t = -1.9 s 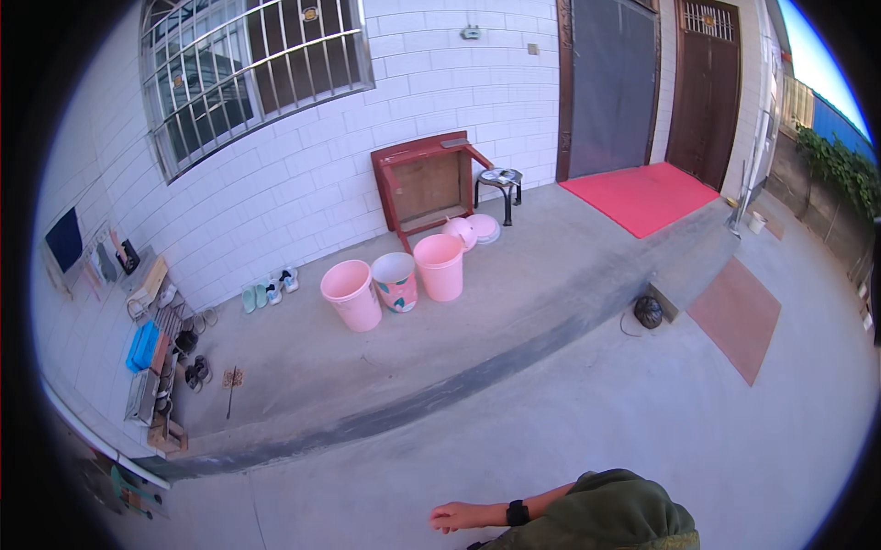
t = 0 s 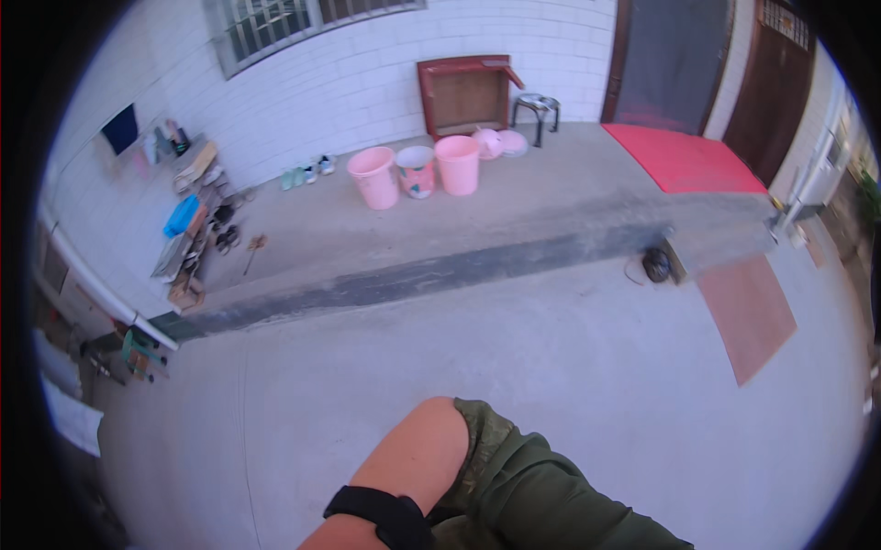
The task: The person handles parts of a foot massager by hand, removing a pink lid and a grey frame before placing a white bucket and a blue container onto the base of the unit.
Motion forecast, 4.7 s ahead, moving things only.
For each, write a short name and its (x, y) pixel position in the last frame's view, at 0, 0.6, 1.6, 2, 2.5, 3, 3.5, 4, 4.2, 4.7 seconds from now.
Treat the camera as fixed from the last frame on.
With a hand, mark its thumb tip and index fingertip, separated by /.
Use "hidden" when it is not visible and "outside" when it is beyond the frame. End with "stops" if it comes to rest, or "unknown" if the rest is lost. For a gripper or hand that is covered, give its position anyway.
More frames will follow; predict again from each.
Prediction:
left hand: (365, 510)/(373, 506) outside unknown

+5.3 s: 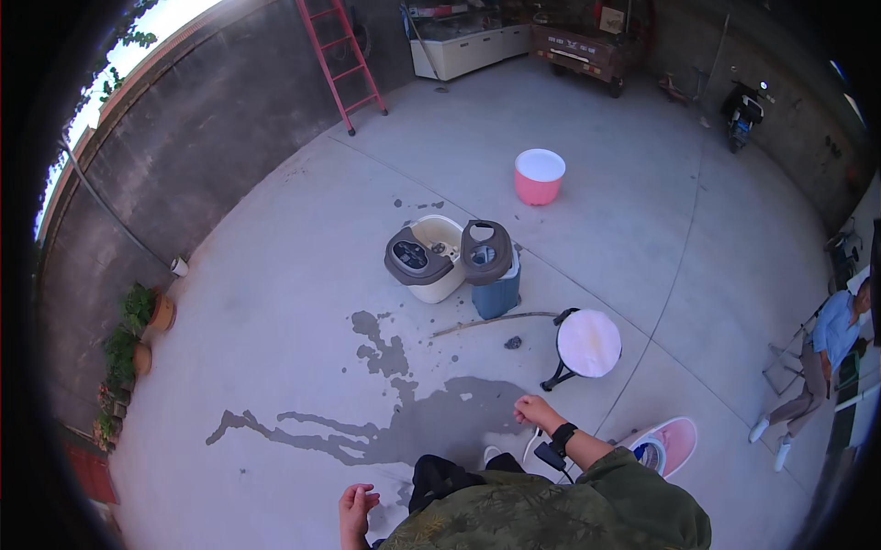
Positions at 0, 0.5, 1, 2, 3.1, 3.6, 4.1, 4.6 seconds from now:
grey lid with two round holes: (486, 250) (486, 250) (486, 250) (478, 245) (461, 124) (440, 117) (436, 113) (429, 109)
left hand: (360, 486)/(369, 486) (354, 319)/(360, 324) (406, 246)/(410, 252) (457, 246)/(459, 246) (435, 123)/(441, 124) (413, 106)/(426, 106) (408, 105)/(422, 104) (398, 99)/(422, 95)
right hand: (515, 402)/(513, 406) (487, 329)/(487, 333) (480, 281)/(499, 294) (499, 256)/(498, 266) (486, 144)/(486, 147) (484, 140)/(475, 143) (482, 133)/(476, 135) (474, 131)/(468, 139)

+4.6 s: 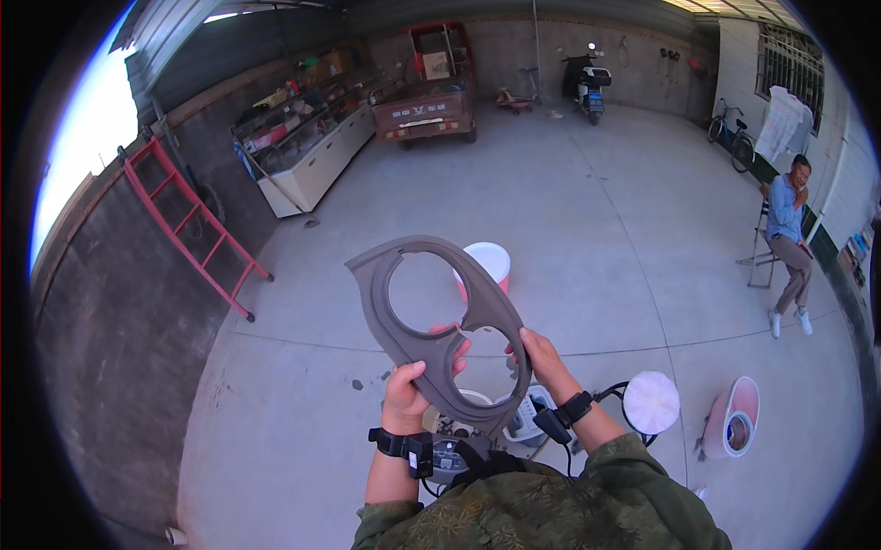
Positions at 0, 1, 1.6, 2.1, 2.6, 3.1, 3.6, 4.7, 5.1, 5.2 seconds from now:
grey lid with two round holes: (447, 331) (388, 332) (391, 335) (395, 337) (411, 352) (438, 360) (436, 353) (498, 372) (482, 378) (481, 381)
left hand: (421, 360)/(442, 326) (436, 376)/(434, 335) (438, 380)/(432, 336) (437, 378)/(431, 335) (434, 380)/(430, 341) (407, 383)/(417, 353) (404, 375)/(400, 357) (399, 369)/(396, 354) (417, 333)/(415, 325) (418, 332)/(419, 330)
right hand: (522, 329)/(509, 338) (452, 372)/(446, 355) (456, 364)/(447, 340) (459, 361)/(447, 341) (472, 349)/(462, 331) (496, 337)/(485, 343) (505, 336)/(502, 333) (559, 362)/(558, 364) (554, 369)/(555, 370) (552, 370)/(554, 370)

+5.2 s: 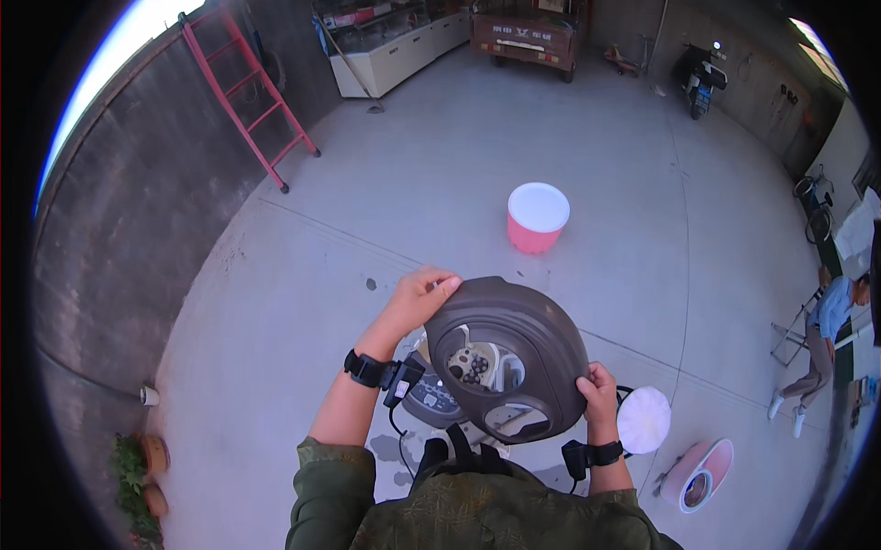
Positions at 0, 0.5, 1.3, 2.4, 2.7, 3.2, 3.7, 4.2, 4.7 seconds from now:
grey lid with two round holes: (505, 362) (566, 355) (416, 355) (420, 344) (415, 356) (413, 359) (418, 365) (383, 343) (378, 344)
pale blue mop bucket wringer top: (515, 406) (515, 406) (515, 406) (515, 406) (521, 332) (533, 350) stops
left hand: (455, 279)/(457, 276) (426, 351)/(432, 346) (370, 342)/(388, 357) (393, 343)/(397, 338) (399, 342)/(403, 337) (397, 346)/(401, 340) (399, 352)/(403, 345) (365, 331)/(369, 324) (360, 333)/(362, 326)
right hand: (581, 374)/(582, 373) (618, 377)/(613, 379) (459, 372)/(454, 374) (452, 359)/(447, 363) (502, 369)/(497, 373) (531, 389)/(527, 393) (430, 382)/(442, 380) (434, 413)/(440, 412) (444, 382)/(452, 379)

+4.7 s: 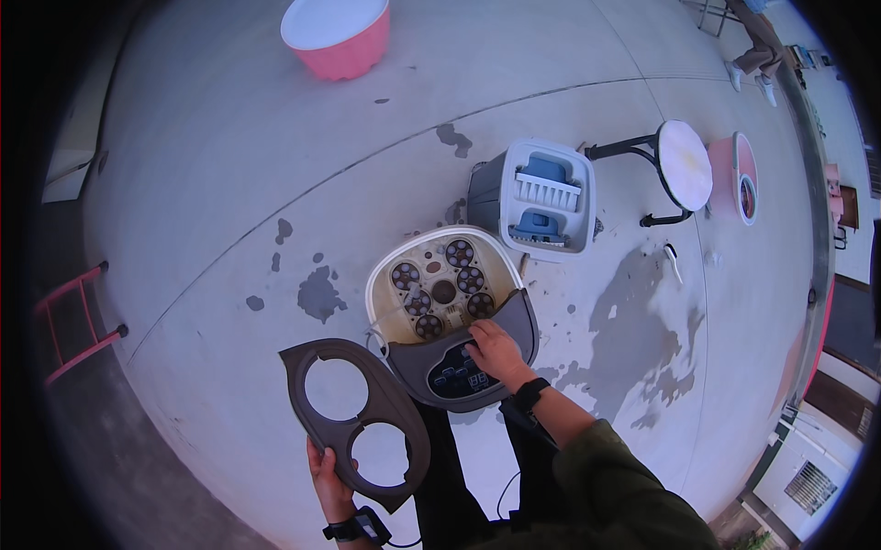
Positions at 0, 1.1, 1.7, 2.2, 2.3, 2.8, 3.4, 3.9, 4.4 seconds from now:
grey lid with two round holes: (358, 419) (361, 408) (375, 416) (376, 403) (377, 402) (400, 393) (546, 256) (553, 220) (549, 214)
left hand: (330, 446)/(316, 425) (338, 438)/(325, 420) (348, 451)/(334, 427) (344, 455)/(338, 436) (347, 453)/(340, 434) (356, 434)/(361, 416) (497, 282)/(487, 253) (500, 228)/(480, 208) (476, 304)/(457, 287)
right hand: (471, 347)/(474, 331) (470, 355)/(468, 330) (441, 292)/(441, 278) (442, 251)/(441, 246) (440, 254)/(439, 248) (468, 343)/(461, 342) (599, 242)/(595, 235) (597, 209)/(594, 207) (603, 264)/(599, 261)

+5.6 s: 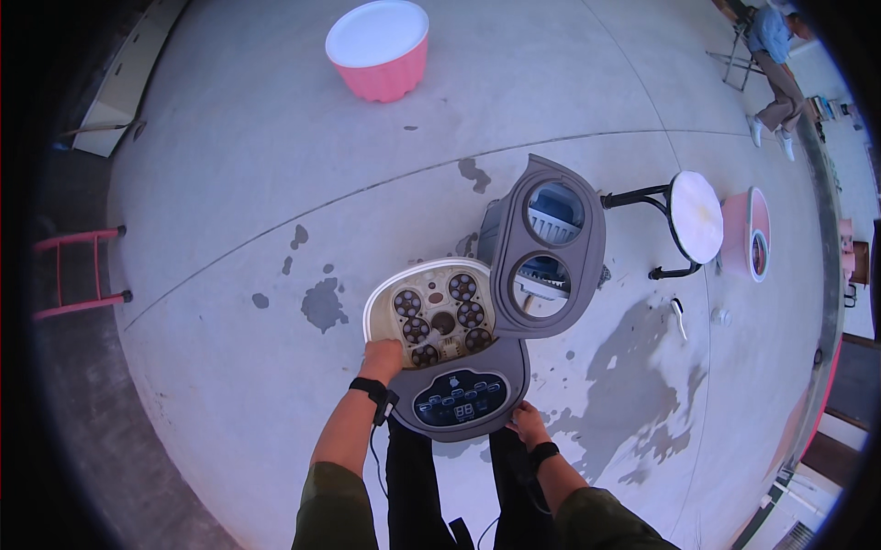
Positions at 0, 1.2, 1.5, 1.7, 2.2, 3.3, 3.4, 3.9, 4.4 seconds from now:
white and grey foot massager tub: (446, 349) (401, 363) (385, 371) (361, 381) (280, 433) (230, 367) (251, 388) (235, 406) (258, 343)
left hand: (394, 357)/(391, 350) (376, 370)/(368, 382) (354, 384)/(351, 398) (324, 399)/(330, 411) (259, 457)/(287, 459) (237, 406)/(273, 401) (253, 423)/(284, 419) (231, 435)/(260, 439) (254, 379)/(269, 378)
right hand: (512, 407)/(508, 398) (498, 403)/(489, 389) (491, 397)/(482, 397) (473, 400)/(461, 407) (288, 464)/(305, 478) (115, 410)/(120, 406) (161, 390)/(174, 393) (181, 399)/(197, 405) (219, 326)/(230, 327)

